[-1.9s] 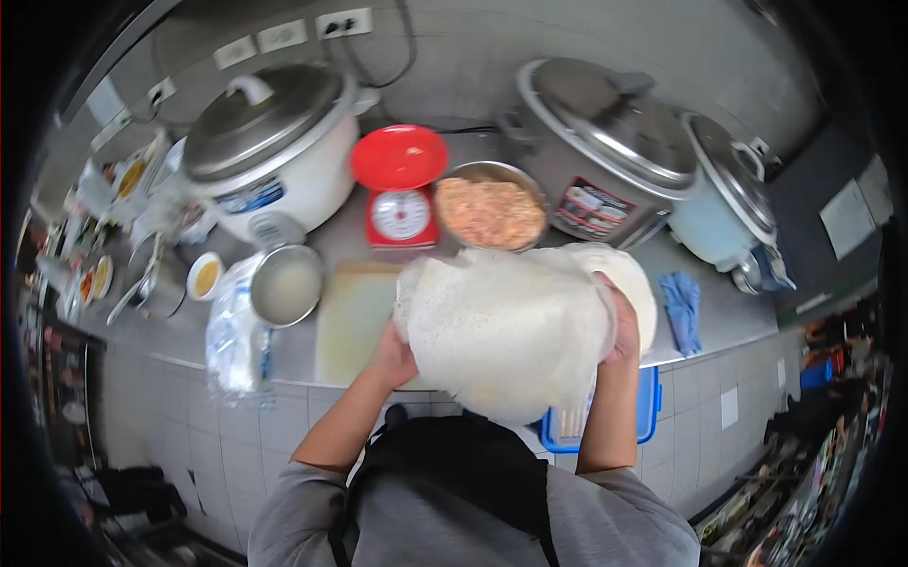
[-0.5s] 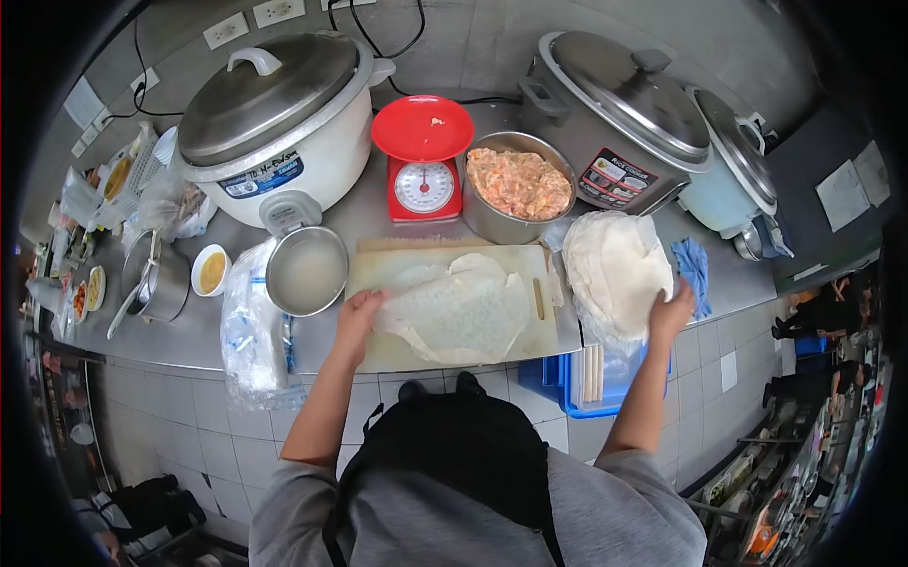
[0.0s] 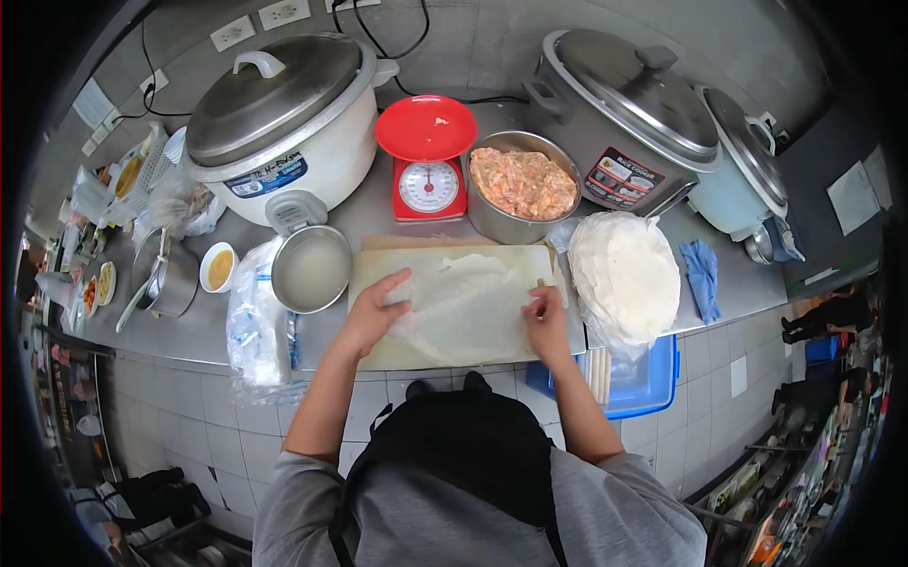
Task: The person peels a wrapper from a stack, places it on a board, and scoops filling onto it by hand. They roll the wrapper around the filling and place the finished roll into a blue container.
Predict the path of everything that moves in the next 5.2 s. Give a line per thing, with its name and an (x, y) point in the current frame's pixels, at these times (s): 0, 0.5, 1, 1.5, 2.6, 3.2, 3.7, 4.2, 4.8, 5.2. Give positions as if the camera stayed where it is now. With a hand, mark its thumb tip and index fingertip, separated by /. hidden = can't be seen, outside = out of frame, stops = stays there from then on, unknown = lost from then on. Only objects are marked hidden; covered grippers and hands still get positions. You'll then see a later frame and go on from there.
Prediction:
portion of pink meat filling: hidden hidden hidden hidden hidden (519, 197) (448, 108) (423, 127) stops
left hand: (409, 311)/(409, 270) (395, 330)/(383, 292) (375, 325)/(368, 306) (375, 320)/(370, 313) stops
right hand: (522, 309)/(531, 296) (533, 303)/(528, 294) (552, 267)/(538, 252) (542, 203)/(533, 200) (514, 221)/(509, 185) (532, 232)/(509, 200) (461, 130)/(442, 108) (447, 123)/(441, 113) (524, 163)/(530, 163) (440, 141)/(453, 131)

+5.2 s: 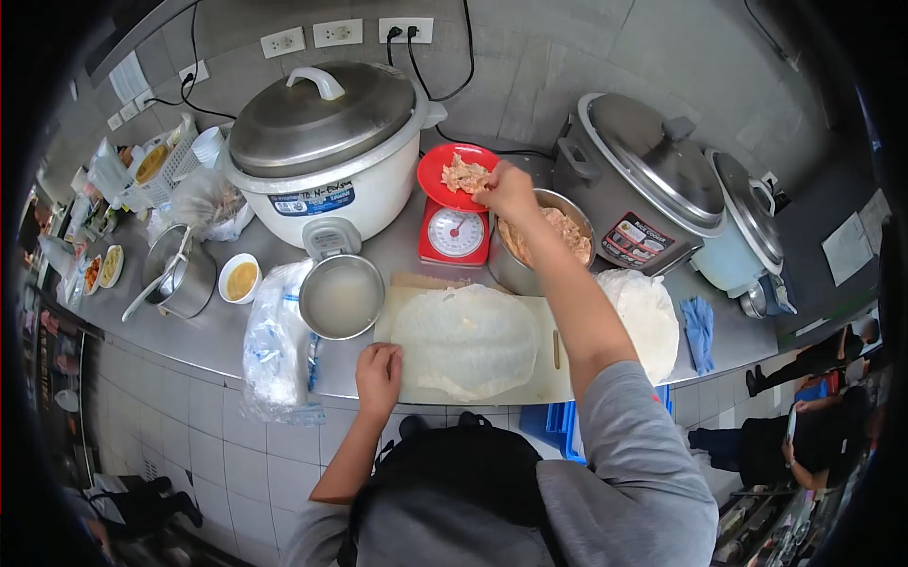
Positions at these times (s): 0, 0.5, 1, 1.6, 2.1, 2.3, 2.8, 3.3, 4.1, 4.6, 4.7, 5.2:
portion of pink meat filling: (465, 176) (465, 176) (465, 176) (465, 176) (465, 176) (465, 176) (465, 176) (465, 176) (465, 176) (454, 177) (460, 177) (456, 340)
left hand: (397, 356)/(396, 352) (397, 355)/(396, 351) (433, 352)/(430, 335) (665, 234)/(672, 191) (661, 233)/(670, 186) (627, 246)/(625, 183) (523, 276)/(515, 210) (673, 227)/(670, 198) (427, 356)/(418, 341) (403, 389)/(390, 368) (412, 383)/(394, 354) (412, 388)/(383, 346)
right hand: (480, 192)/(494, 184) (536, 204)/(536, 201) (561, 233)/(555, 226) (565, 259)/(565, 246) (559, 259)/(565, 242) (557, 258)/(562, 235) (545, 257)/(543, 246) (600, 284)/(599, 278) (521, 201)/(516, 192) (450, 187)/(449, 170) (455, 184)/(454, 171) (463, 351)/(449, 324)

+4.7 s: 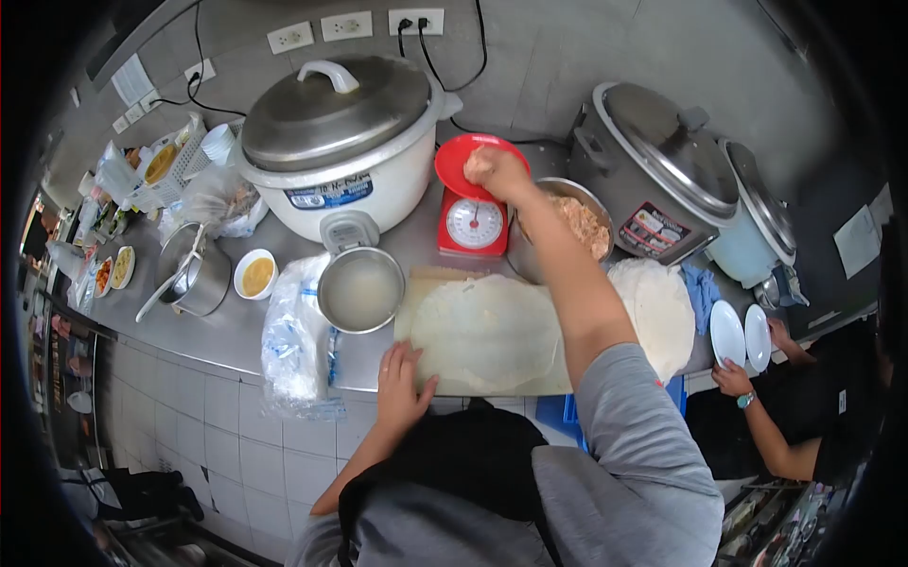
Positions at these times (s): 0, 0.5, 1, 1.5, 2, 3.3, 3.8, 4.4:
portion of pink meat filling: (478, 167) (477, 331) (499, 332) (487, 333) (518, 332) (495, 335) (488, 337) (499, 336)
left hand: (434, 375)/(416, 347) (433, 380)/(404, 338) (496, 348)/(501, 320) (480, 346)/(484, 324) (513, 347)/(515, 325) (454, 352)/(456, 330) (449, 341)/(452, 328) (498, 347)/(499, 327)
right hand: (473, 175)/(472, 162) (484, 342)/(470, 316) (514, 342)/(508, 333) (498, 344)/(495, 340) (522, 340)/(526, 321) (537, 344)/(535, 324) (477, 343)/(474, 339) (521, 335)/(522, 330)

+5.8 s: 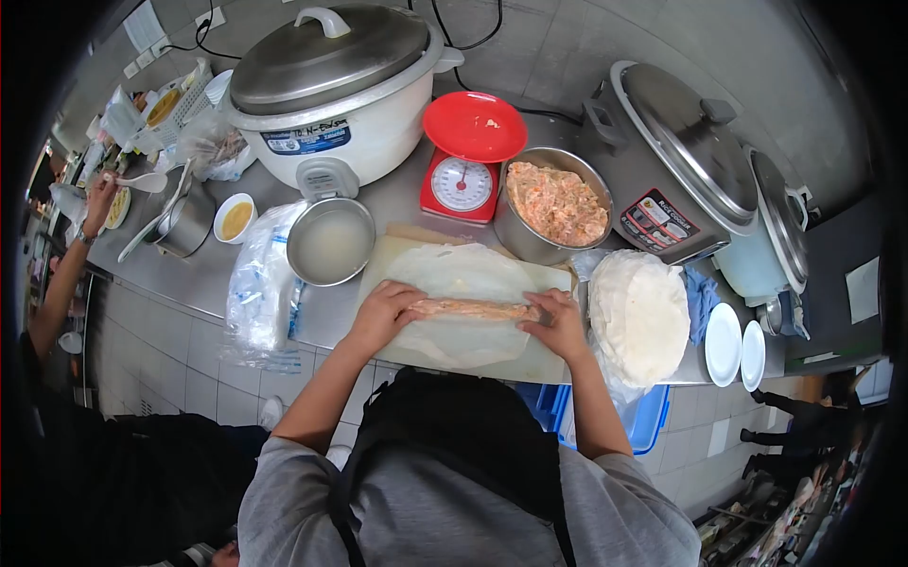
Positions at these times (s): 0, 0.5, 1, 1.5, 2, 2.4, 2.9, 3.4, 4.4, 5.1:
thin round spring roll wrapper: (463, 305) (463, 305) (463, 305) (463, 305) (463, 305) (463, 305) (463, 305) (463, 305) (463, 305) (450, 287)
left hand: (419, 316)/(425, 293) (403, 317)/(411, 300) (448, 316)/(451, 302) (483, 320)/(489, 304) (462, 320)/(467, 299) (397, 315)/(395, 289) (401, 314)/(403, 298) (411, 319)/(414, 290) (456, 320)/(466, 301) (443, 350)/(454, 337)
right hand: (523, 322)/(526, 304) (516, 317)/(518, 305) (468, 312)/(470, 306) (500, 319)/(503, 304) (524, 322)/(527, 302) (532, 324)/(535, 304) (528, 319)/(531, 308) (519, 323)/(523, 302) (531, 337)/(531, 315) (501, 293)/(508, 280)

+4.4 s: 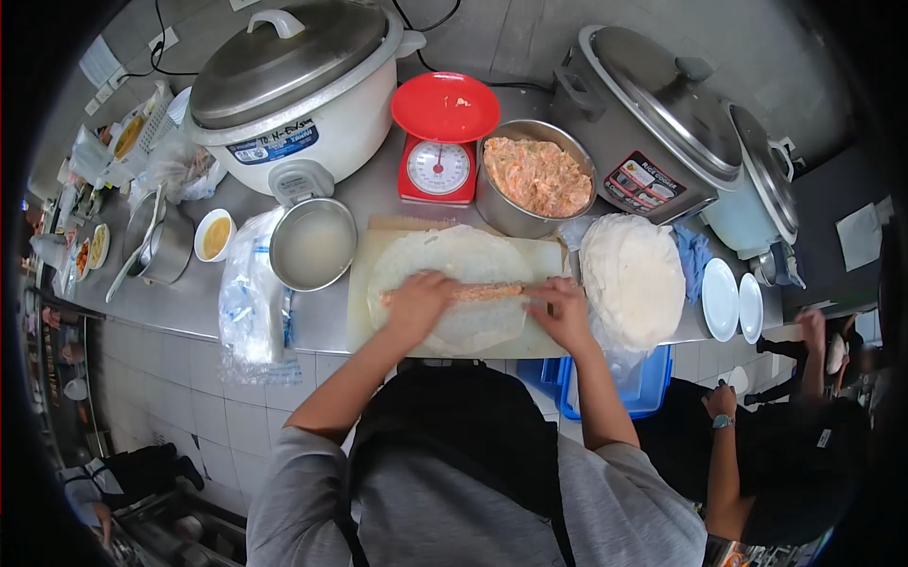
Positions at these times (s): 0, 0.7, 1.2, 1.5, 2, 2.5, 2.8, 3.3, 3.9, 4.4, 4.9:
thin round spring roll wrapper: (451, 291) (439, 273) (449, 266) (452, 270) (447, 272) (447, 272) (448, 272) (459, 272) (456, 273) (455, 278) (450, 277)
left hand: (450, 305)/(457, 285) (440, 339)/(450, 324) (456, 309)/(459, 279) (460, 307)/(463, 287) (417, 307)/(418, 286) (412, 312)/(412, 293) (399, 316)/(397, 298) (448, 313)/(449, 294) (453, 314)/(451, 293) (417, 321)/(415, 297) (440, 322)/(438, 298)
right hand: (527, 314)/(525, 292) (492, 273)/(497, 259) (497, 279)/(489, 269) (486, 300)/(479, 291) (440, 308)/(430, 293) (431, 311)/(421, 297) (420, 312)/(411, 299) (498, 305)/(492, 289) (477, 315)/(470, 293) (508, 313)/(504, 294) (476, 320)/(470, 295)

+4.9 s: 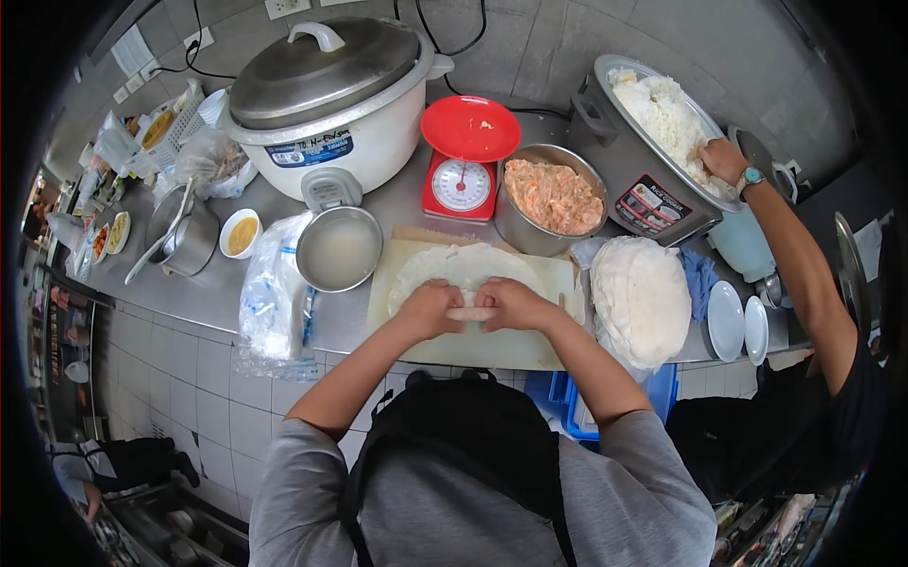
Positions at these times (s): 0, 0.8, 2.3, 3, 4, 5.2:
thin round spring roll wrapper: (467, 289) (467, 280) (469, 264) (468, 296) (452, 299) (442, 308)
left hand: (457, 330)/(456, 307) (464, 318)/(476, 291) (466, 277)/(468, 259) (441, 301)/(445, 290) (432, 315)/(428, 297) (421, 326)/(414, 301)
right hand: (491, 330)/(486, 306) (496, 307)/(484, 290) (480, 278)/(475, 259) (491, 301)/(489, 293) (343, 297)/(337, 271) (424, 280)/(426, 247)

